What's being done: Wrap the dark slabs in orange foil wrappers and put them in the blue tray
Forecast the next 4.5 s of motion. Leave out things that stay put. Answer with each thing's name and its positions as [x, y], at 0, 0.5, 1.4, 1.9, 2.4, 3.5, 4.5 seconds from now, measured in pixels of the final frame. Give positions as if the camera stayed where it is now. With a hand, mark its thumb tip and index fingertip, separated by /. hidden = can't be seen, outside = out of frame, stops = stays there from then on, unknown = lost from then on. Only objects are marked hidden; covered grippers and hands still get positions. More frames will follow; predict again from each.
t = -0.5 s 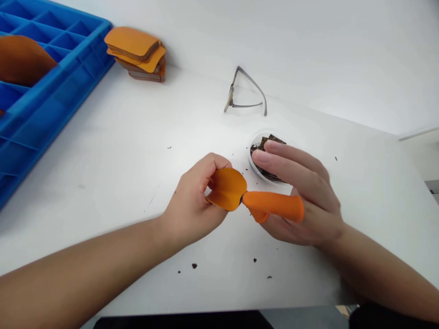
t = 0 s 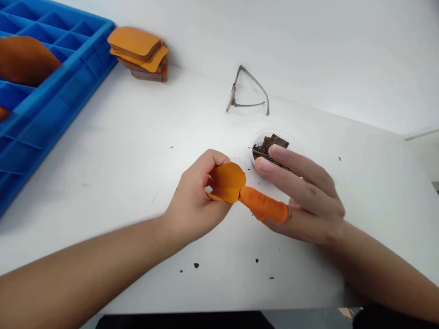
orange foil wrapper: [227, 182] [230, 183] [232, 193] [237, 197] [258, 207] [252, 199] [233, 220]
left hand: [230, 191]/[229, 180] [238, 190]/[232, 168] [235, 195]/[246, 177] [239, 206]/[256, 186] [273, 240]/[284, 187] [278, 250]/[263, 189] [248, 205]/[251, 198]
right hand: [255, 189]/[242, 202] [247, 188]/[249, 199] [251, 201]/[250, 211] [261, 201]/[247, 210] [271, 206]/[262, 221] [280, 225]/[247, 234] [270, 225]/[258, 255]

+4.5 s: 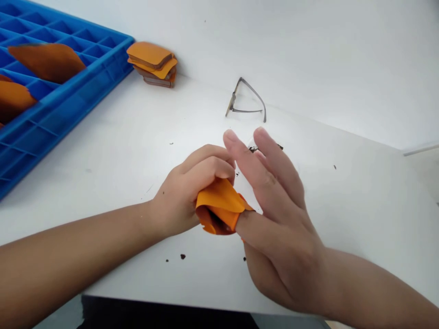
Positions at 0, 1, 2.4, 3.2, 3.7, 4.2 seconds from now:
orange foil wrapper: [218, 205] [226, 194] [227, 190] [224, 199] stops
left hand: [233, 192]/[236, 184] [234, 200]/[232, 183] [247, 204]/[220, 191] [238, 198]/[220, 191] [240, 208]/[219, 193] [232, 204]/[217, 193]
right hand: [253, 211]/[238, 238] [256, 199]/[242, 227] [348, 115]/[337, 87] [276, 146]/[275, 138] [277, 149]/[273, 146] [276, 150]/[275, 150]

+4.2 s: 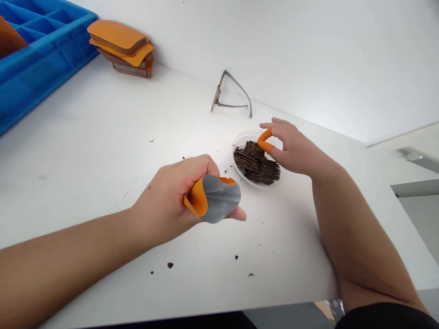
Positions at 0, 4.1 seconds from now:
orange foil wrapper: [213, 198] [213, 185]
left hand: [221, 204]/[204, 195] [221, 193]/[215, 180]
right hand: [262, 146]/[261, 146] [253, 197]/[229, 221]

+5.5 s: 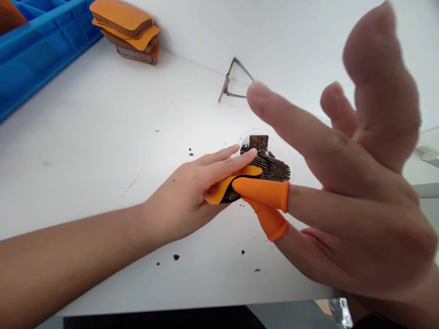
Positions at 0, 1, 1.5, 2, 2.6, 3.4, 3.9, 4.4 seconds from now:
orange foil wrapper: [228, 186] [231, 188] [224, 182] hidden outside outside hidden hidden
left hand: [236, 187]/[264, 159] [246, 198]/[250, 178] [238, 189]/[246, 182] [130, 161]/[132, 105] [151, 210]/[167, 202] [162, 211]/[174, 203] [168, 212]/[179, 205] [168, 219]/[177, 210]
right hand: [266, 191]/[260, 209] [285, 195]/[245, 162] [254, 176]/[224, 161] unknown

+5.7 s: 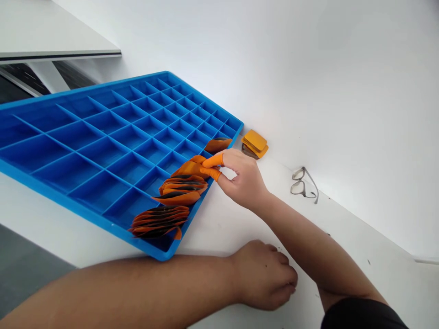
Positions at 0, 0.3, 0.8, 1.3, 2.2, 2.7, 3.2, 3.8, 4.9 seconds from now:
orange foil wrapper: [192, 169] [198, 169] [193, 170] [196, 170] [209, 167] [198, 168] [198, 170] [197, 168] [191, 168]
left hand: [292, 291]/[287, 284] [292, 291]/[286, 283] [292, 293]/[285, 285] [290, 293]/[284, 285] [289, 297]/[282, 285] [288, 296]/[280, 287] [290, 300]/[287, 279] [290, 300]/[283, 283] [289, 301]/[279, 289]
right hand: [207, 168]/[205, 169] [221, 166]/[216, 176] [224, 165]/[214, 173] [229, 163]/[217, 171] [230, 159]/[218, 166] [220, 168]/[212, 170] [218, 179]/[229, 196] [212, 172]/[208, 167] [209, 165]/[202, 176]

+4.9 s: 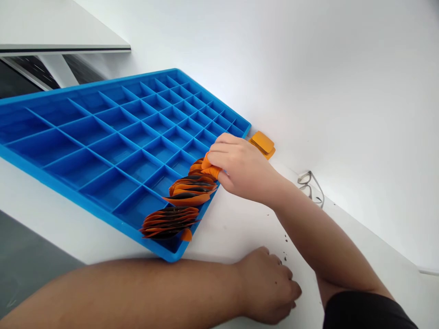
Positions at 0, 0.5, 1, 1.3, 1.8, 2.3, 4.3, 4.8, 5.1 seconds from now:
left hand: [295, 308]/[285, 295] [293, 306]/[282, 294] [293, 306]/[280, 293] [300, 312]/[282, 294] [322, 324]/[283, 299] [317, 316]/[280, 296] [290, 263]/[277, 255] [289, 254]/[273, 244] [287, 237]/[273, 230]
right hand: [220, 166]/[213, 176] [221, 173]/[218, 171] [229, 171]/[229, 182] [226, 170]/[221, 158] [224, 170]/[216, 166] [219, 179]/[218, 164] [415, 275]/[414, 278] [397, 268]/[390, 257] [392, 264]/[388, 263]

